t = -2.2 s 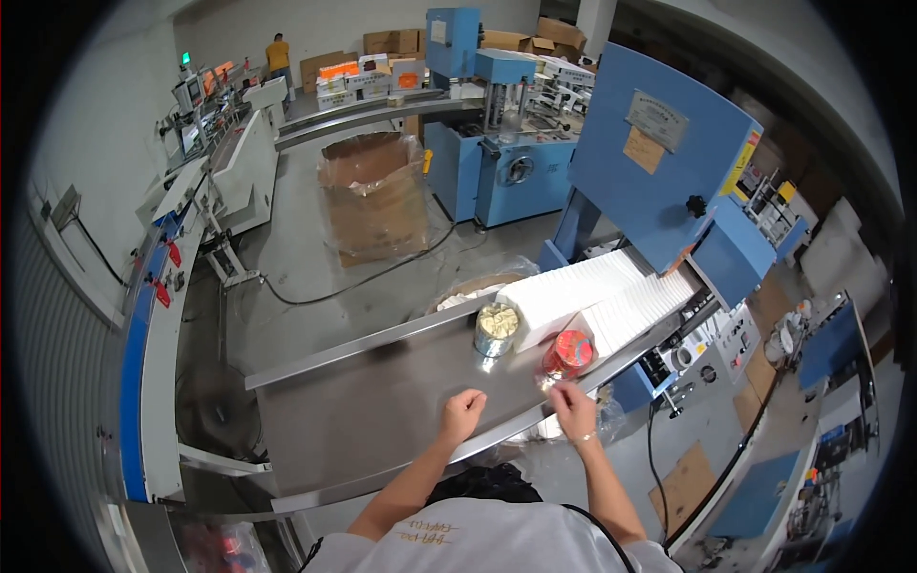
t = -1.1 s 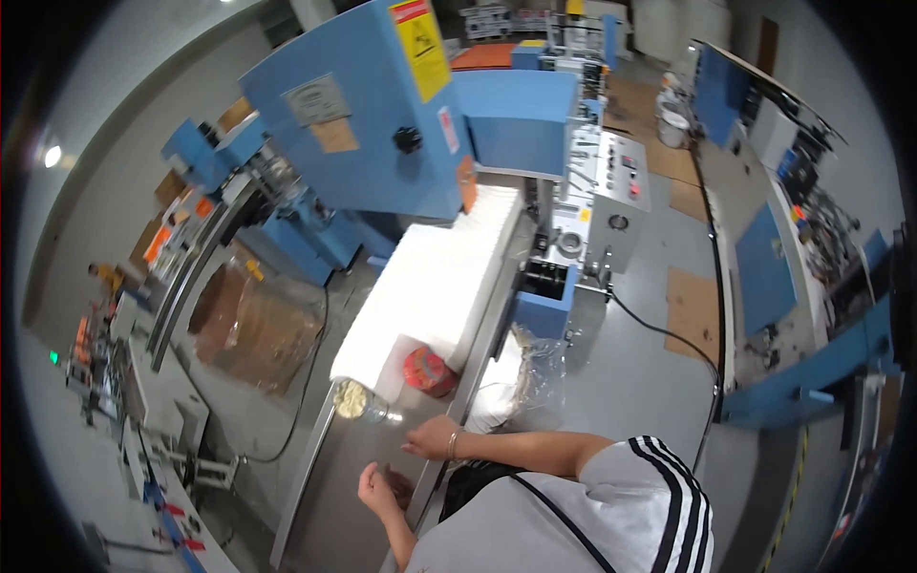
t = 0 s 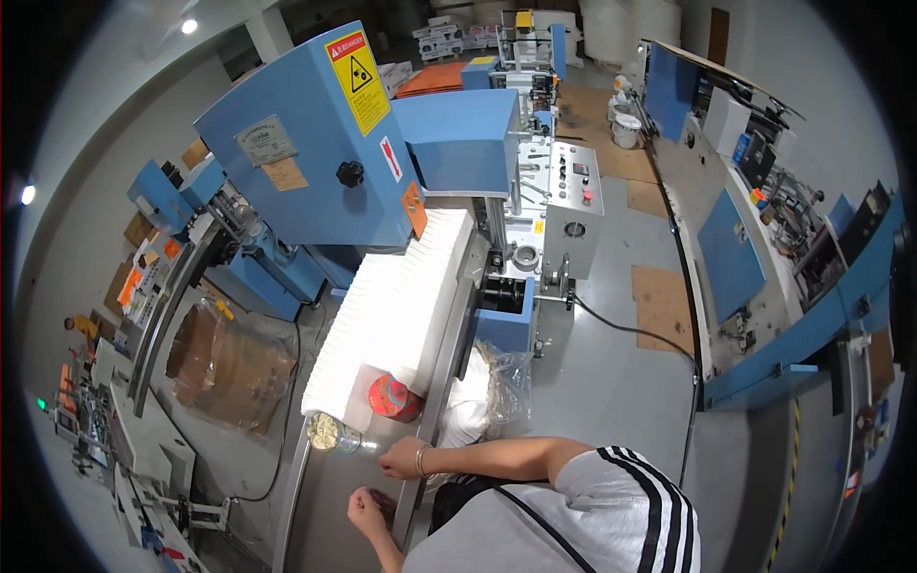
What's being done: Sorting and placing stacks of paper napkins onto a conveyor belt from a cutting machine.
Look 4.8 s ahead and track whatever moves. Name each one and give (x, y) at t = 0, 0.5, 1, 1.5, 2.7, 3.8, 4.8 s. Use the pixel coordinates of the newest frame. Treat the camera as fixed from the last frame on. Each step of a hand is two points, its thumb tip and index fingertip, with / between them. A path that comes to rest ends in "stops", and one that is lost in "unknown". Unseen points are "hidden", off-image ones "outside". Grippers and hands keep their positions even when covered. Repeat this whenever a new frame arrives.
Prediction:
clear jar with pale yellow contents: (331, 433) (331, 433) (331, 433) (331, 433) (322, 440) (357, 491) (357, 491)
left hand: (363, 491)/(367, 489) (364, 489)/(370, 488) (363, 489)/(367, 486) (365, 488)/(367, 485) (340, 445)/(332, 440) (336, 425)/(342, 422) (321, 410)/(321, 411)
right hand: (386, 474)/(391, 467) (388, 471)/(392, 466) (382, 473)/(395, 464) (389, 469)/(396, 462) (395, 469)/(403, 464) (411, 455)/(409, 452) (377, 259)/(380, 255)

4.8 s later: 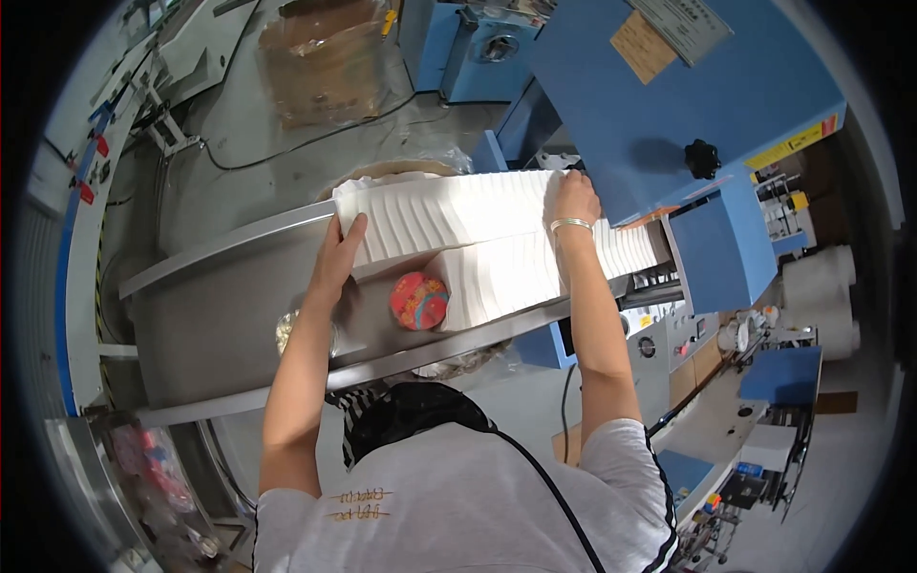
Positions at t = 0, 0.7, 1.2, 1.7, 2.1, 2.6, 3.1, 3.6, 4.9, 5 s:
long row of white napkins: (456, 212) (452, 214) (454, 213) (452, 213) (453, 213) (452, 211) (423, 215) (269, 259) (285, 255) (283, 255)
clear jar with pale yellow contents: (298, 335) (298, 335) (298, 335) (298, 335) (298, 335) (298, 335) (298, 335) (298, 335) (433, 200) (476, 187)
left hand: (361, 215)/(357, 207) (361, 216)/(353, 209) (361, 216)/(356, 209) (365, 216)/(357, 208) (365, 214)/(358, 203) (366, 215)/(354, 209) (376, 223)/(346, 209) (209, 266)/(211, 249) (198, 283)/(198, 260) (196, 282)/(198, 260)
right hand: (564, 180)/(569, 181) (573, 183)/(573, 181) (571, 182)/(572, 180) (554, 183)/(563, 184) (542, 180)/(562, 190) (533, 184)/(557, 196) (487, 196)/(524, 214) (321, 231)/(366, 239) (410, 229)/(457, 169) (457, 203)/(501, 161)

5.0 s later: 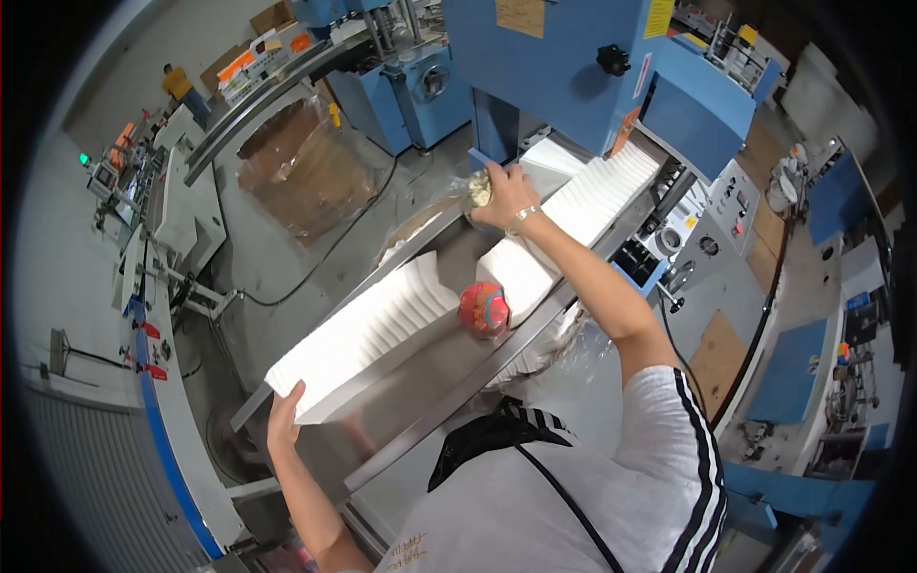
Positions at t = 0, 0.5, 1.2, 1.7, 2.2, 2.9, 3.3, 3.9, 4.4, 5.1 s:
long row of white napkins: (364, 332) (360, 340) (336, 366) (349, 364) (333, 373) outside outside outside outside outside
clear jar with pale yellow contents: (481, 193) (520, 195) (520, 195) (520, 195) hidden hidden hidden hidden hidden hidden
small white napkin stack: hidden hidden hidden hidden hidden hidden hidden hidden outside (204, 509)
left hand: (300, 386)/(293, 371) (290, 389)/(290, 379) (269, 403)/(272, 398) (279, 412)/(287, 398) (292, 447)/(296, 443) outside outside outside outside outside
right hand: (476, 214)/(487, 164) (454, 242)/(469, 234) (346, 333)/(390, 308) (362, 342)/(382, 329) (353, 380)/(351, 349) outside outside outside (236, 572)/outside (193, 514)/(178, 501)

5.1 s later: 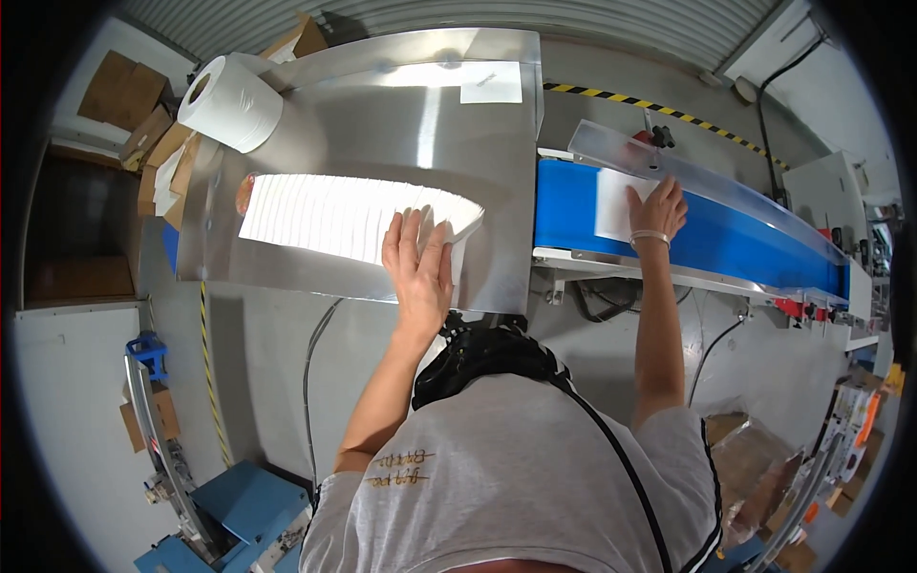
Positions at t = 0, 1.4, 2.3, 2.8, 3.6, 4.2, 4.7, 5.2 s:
small white napkin stack: (625, 203) (804, 263) hidden hidden hidden hidden hidden hidden
small white napkin stack: hidden (610, 199) (755, 234) (755, 234) (755, 234) hidden hidden hidden
small white napkin stack: hidden hidden (333, 220) (588, 198) (779, 242) stops
small white napkin stack: hidden hidden hidden hidden (553, 193) (815, 265) stops
small white napkin stack: hidden hidden hidden hidden hidden (353, 207) (592, 207) (764, 247)
left hand: (441, 248)/(441, 226) (412, 246)/(416, 225) (412, 244)/(414, 227) (399, 239)/(398, 220) (386, 237)/(384, 215) (393, 234)/(384, 211) (378, 237)/(380, 217) (365, 231)/(359, 208)
right hand: (634, 185)/(669, 180) (621, 186)/(644, 181) (505, 225)/(507, 184) (612, 194)/(632, 189) (582, 184)/(596, 193) (439, 228)/(437, 198) (586, 194)/(612, 177) (526, 188)/(534, 188)

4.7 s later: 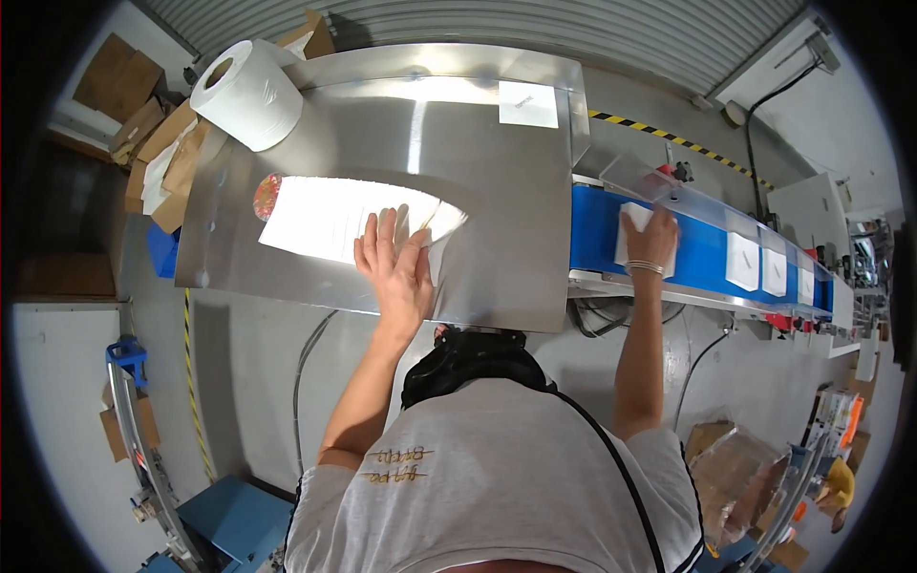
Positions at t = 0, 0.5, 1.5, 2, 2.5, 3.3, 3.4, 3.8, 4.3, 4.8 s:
small white napkin stack: (642, 238) (788, 281) (788, 281) (788, 281) (788, 281) hidden hidden hidden hidden hidden
small white napkin stack: hidden (544, 233) (793, 288) (793, 288) (793, 288) (793, 288) (793, 288) (793, 288) hidden hidden
small white napkin stack: hidden hidden (491, 244) (752, 266) (752, 266) (752, 266) (752, 266) (752, 266) (752, 266) hidden
small white napkin stack: hidden hidden hidden (415, 226) (580, 222) (692, 247) stops
small white napkin stack: hidden hidden hidden hidden hidden (521, 227) (585, 226) (773, 266) stops
small white napkin stack: hidden hidden hidden hidden hidden hidden hidden (286, 213) (588, 220) (741, 260)
left hand: (420, 253)/(425, 232) (408, 246)/(404, 221) (399, 244)/(389, 219) (400, 248)/(406, 233) (388, 242)/(387, 219) (370, 239)/(372, 216) (368, 241)/(372, 219) (379, 244)/(387, 228) (357, 233)/(358, 213) (370, 234)/(366, 210)
right hand: (612, 219)/(635, 204) (561, 211)/(563, 211) (504, 221)/(507, 206) (535, 229)/(544, 191) (606, 230)/(601, 205) (551, 219)/(558, 208) (600, 219)/(617, 211) (448, 240)/(442, 202) (600, 220)/(613, 209) (405, 231)/(401, 198)

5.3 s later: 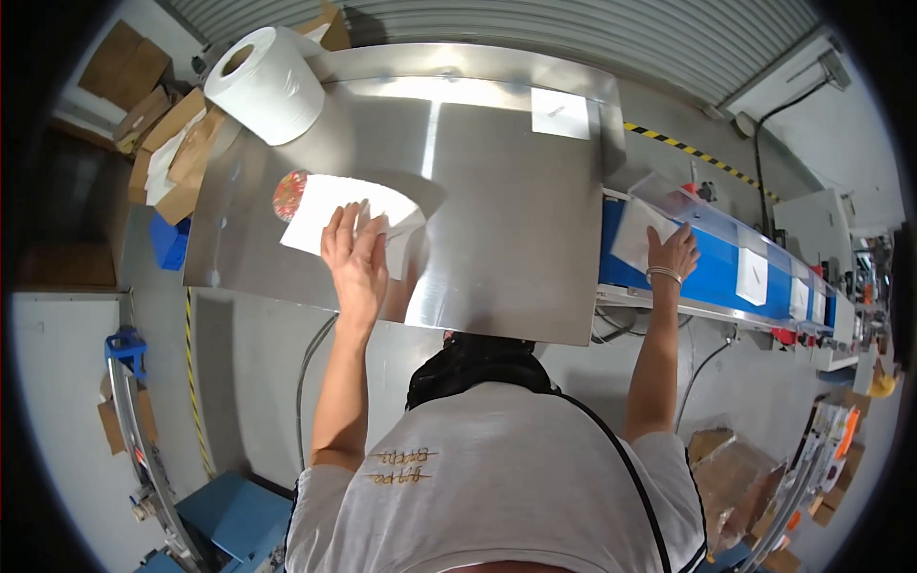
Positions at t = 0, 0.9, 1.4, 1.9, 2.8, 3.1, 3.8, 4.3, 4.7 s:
long row of white napkins: (351, 218) (351, 218) (351, 218) (351, 218) (351, 218) (351, 218) (360, 213) (535, 260) (533, 258)
small white napkin stack: (645, 238) (777, 291) (777, 291) (777, 291) (777, 291) hidden hidden hidden hidden
small white napkin stack: hidden (631, 233) (722, 273) (722, 273) (722, 273) (722, 273) hidden hidden hidden
small white napkin stack: hidden hidden (396, 222) (635, 234) (757, 278) (757, 278) (757, 278) (757, 278) hidden
small white napkin stack: hidden hidden hidden hidden (615, 231) (669, 245) stops
small white napkin stack: hidden hidden hidden hidden hidden (344, 215) (527, 242) (704, 255) (765, 280)
left hand: (376, 239)/(379, 220) (363, 239)/(365, 218) (372, 233)/(369, 210) (352, 235)/(355, 215) (338, 227)/(341, 208) (344, 229)/(350, 215) (352, 228)/(337, 197) (517, 285)/(523, 253) (515, 287)/(530, 264)
right hand: (645, 230)/(672, 216) (644, 233)/(663, 223) (409, 226)/(411, 199) (647, 226)/(669, 221) (622, 234)/(625, 214) (536, 214)/(548, 189) (531, 222)/(537, 225) (689, 242)/(707, 233) (563, 278)/(569, 242)

